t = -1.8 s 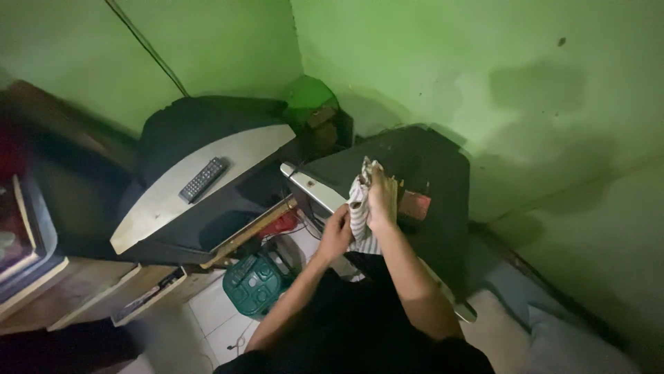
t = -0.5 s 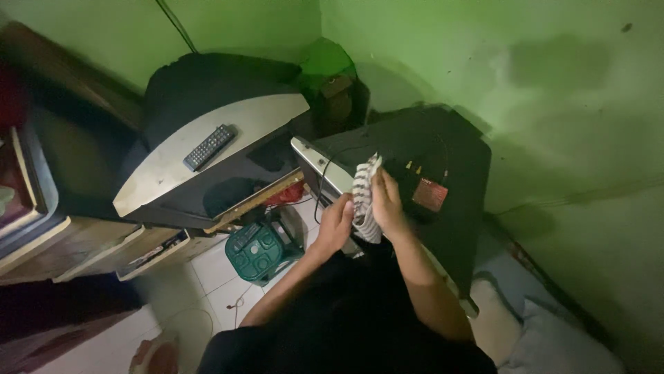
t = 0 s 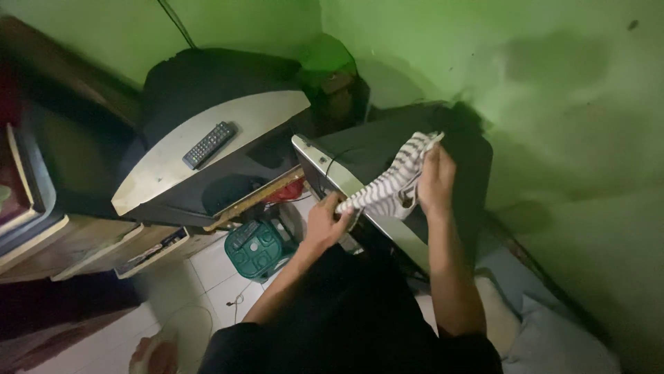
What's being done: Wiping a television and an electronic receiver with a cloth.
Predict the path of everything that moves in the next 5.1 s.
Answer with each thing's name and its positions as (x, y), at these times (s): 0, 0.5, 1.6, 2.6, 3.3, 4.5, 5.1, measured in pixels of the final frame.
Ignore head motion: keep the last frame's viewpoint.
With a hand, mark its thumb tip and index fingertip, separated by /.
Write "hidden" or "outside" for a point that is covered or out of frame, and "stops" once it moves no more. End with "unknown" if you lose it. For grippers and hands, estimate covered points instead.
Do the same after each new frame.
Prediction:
striped white cloth: (394, 182) (405, 189) (417, 209) (427, 214) (377, 185) (357, 168) (403, 199)
black power cord with plug: (330, 182) (325, 183) (333, 197) (347, 218) (334, 184) (351, 181) (371, 197)
left hand: (351, 209)/(343, 201) (347, 195)/(345, 193) (360, 234)/(361, 236) (336, 223)/(334, 230) (356, 178)/(369, 186) (319, 158)/(363, 156) (375, 195)/(373, 194)
right hand: (436, 153)/(426, 159) (459, 139)/(442, 131) (453, 189)/(443, 200) (426, 175)/(431, 188) (347, 232)/(352, 228) (354, 201)/(369, 186) (427, 197)/(412, 183)

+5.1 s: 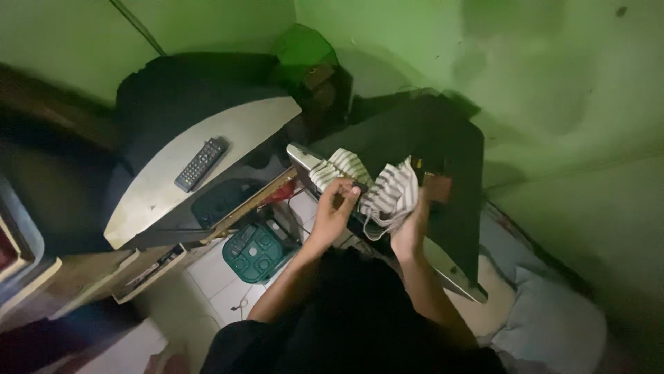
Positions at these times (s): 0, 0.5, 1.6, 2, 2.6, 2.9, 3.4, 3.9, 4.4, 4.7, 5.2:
striped white cloth: (386, 193) (350, 200) (390, 230) (399, 222) (387, 235) (397, 233) (376, 207) (358, 206) (333, 218) (329, 220) (331, 236)
black power cord with plug: (354, 193) (361, 212) (380, 215) (378, 211) (375, 215) (382, 216) (374, 191) (351, 192) (330, 190) (326, 194) (340, 209)
left hand: (358, 191)/(356, 190) (368, 213)/(372, 204) (387, 215)/(385, 208) (386, 212)/(385, 206) (385, 211)/(385, 205) (392, 222)/(390, 208) (361, 188)/(377, 180) (340, 180)/(360, 179) (319, 180)/(344, 183) (314, 185)/(349, 191) (337, 202)/(350, 201)
right hand: (411, 190)/(394, 176) (387, 199)/(386, 197) (413, 204)/(411, 202) (425, 201)/(418, 207) (402, 212)/(411, 202) (418, 207)/(429, 209) (376, 216)/(380, 203) (355, 208)/(360, 202) (338, 224)/(347, 213) (335, 228)/(340, 219) (341, 234)/(342, 230)

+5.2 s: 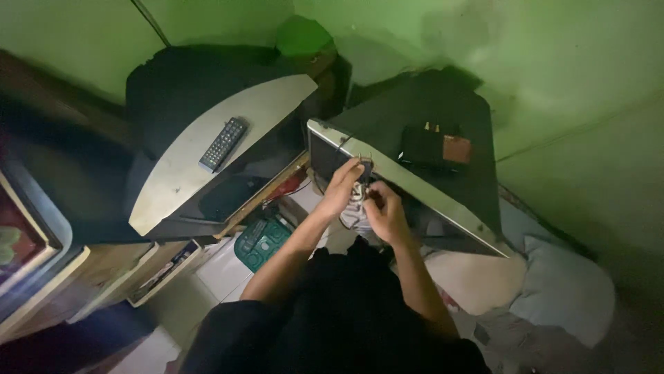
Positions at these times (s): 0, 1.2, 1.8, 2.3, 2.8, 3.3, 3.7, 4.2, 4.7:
striped white cloth: (356, 203) (354, 210) (370, 238) (420, 213) (443, 200) (452, 210) (438, 231) (373, 230) (410, 229)
black power cord with plug: (364, 172) (230, 146) (389, 180) (350, 171) (337, 186) (336, 199) (332, 193) stops
left hand: (361, 167)/(371, 165) (210, 139)/(230, 133) (390, 173)/(382, 181) (347, 170)/(342, 165) (345, 193)/(338, 183) (342, 208)/(341, 200) (335, 220)/(322, 200) (355, 251)/(361, 238) (369, 236)/(379, 216)
right hand: (366, 199)/(366, 196) (366, 203)/(359, 203) (379, 209)/(381, 201) (439, 166)/(433, 166) (449, 133)/(450, 136) (472, 149)/(492, 146) (458, 216)/(471, 218) (389, 222)/(395, 221) (434, 229)/(447, 224)

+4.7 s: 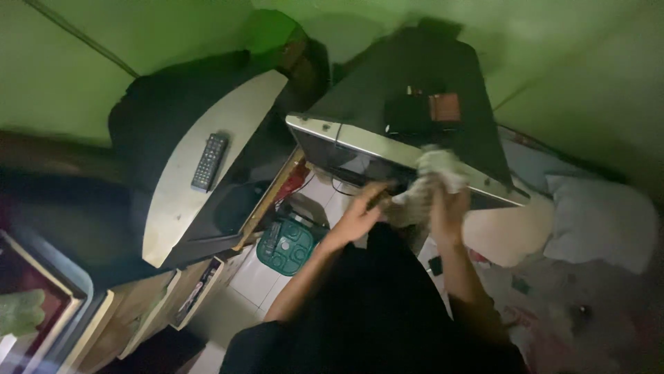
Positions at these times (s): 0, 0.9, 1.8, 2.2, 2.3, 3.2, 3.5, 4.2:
striped white cloth: (420, 190) (447, 169) (437, 134) (451, 81) (458, 73) (454, 55) (443, 57) (423, 54)
black receiver box with red label: (423, 112) (423, 112) (440, 92) (447, 88) (448, 88) (419, 48) (404, 64) (412, 75)
left hand: (380, 205)/(386, 184) (408, 148)/(409, 120) (434, 123)/(445, 82) (445, 121)/(448, 77) (444, 123)/(448, 79) (407, 53)/(416, 46) (380, 72)/(400, 62) (387, 75)/(406, 76)
right hand: (444, 184)/(456, 177) (448, 164)/(476, 140) (408, 171)/(413, 143) (421, 120)/(424, 97) (425, 121)/(424, 102) (429, 92)/(442, 59) (416, 89)/(423, 68) (417, 70)/(418, 45)

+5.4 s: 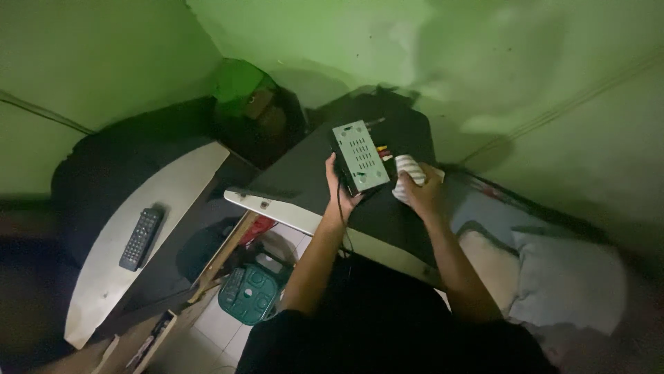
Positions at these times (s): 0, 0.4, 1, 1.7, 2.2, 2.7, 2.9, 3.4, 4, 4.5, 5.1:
striped white cloth: (410, 175) (372, 177) (383, 179) (369, 179) (413, 242) (413, 257) (412, 247) (387, 217) (381, 218) (372, 225) (372, 224)
black receiver box with red label: (359, 157) (357, 154) (356, 133) (345, 143) (378, 126) (381, 177) (381, 184) (370, 189) stops
left hand: (332, 154)/(361, 148) (334, 155)/(362, 151) (333, 142)/(359, 138) (338, 140)/(362, 135) (377, 142)/(374, 117) (376, 201)/(388, 172) (378, 208)/(391, 175) (371, 208)/(380, 174) (371, 203)/(374, 165) stops
right hand: (399, 174)/(407, 168) (366, 175)/(370, 159) (342, 154)/(341, 142) (351, 138)/(351, 113) (451, 211)/(442, 199) (456, 234)/(448, 225) (451, 222)/(449, 217) (400, 198)/(401, 178) (395, 197)/(391, 181) (375, 192)/(375, 183) (373, 188)/(373, 178)

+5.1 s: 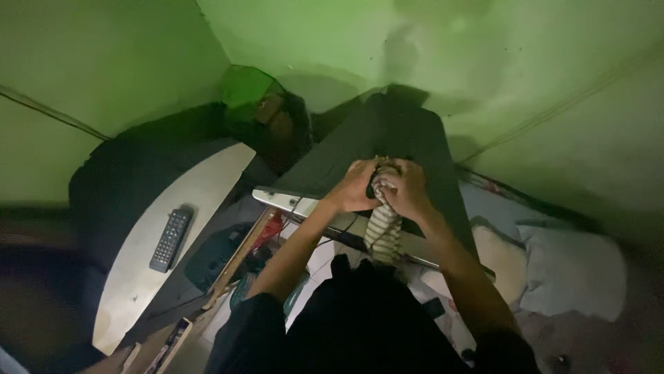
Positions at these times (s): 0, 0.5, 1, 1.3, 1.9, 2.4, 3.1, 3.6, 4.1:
striped white cloth: (384, 218) (384, 219) (387, 217) (386, 222) (378, 221) (377, 222) (401, 226) (422, 230) (418, 211)
black receiver box with red label: (377, 182) (377, 182) (377, 182) (377, 182) (377, 182) (377, 182) (377, 182) (391, 177) (408, 160)
left hand: (379, 200)/(380, 158) (380, 198)/(383, 158) (384, 201)/(383, 159) (382, 201)/(384, 159) (379, 206)/(383, 163) (379, 208)/(385, 165) (381, 209)/(383, 165) (393, 202)/(388, 163) (401, 191)/(391, 147)
right hand: (384, 183)/(384, 173) (386, 179)/(390, 174) (397, 178)/(395, 178) (388, 184)/(389, 180) (382, 194)/(383, 178) (382, 205)/(378, 185) (425, 187)/(429, 175) (434, 208)/(436, 191) (411, 178)/(407, 176)

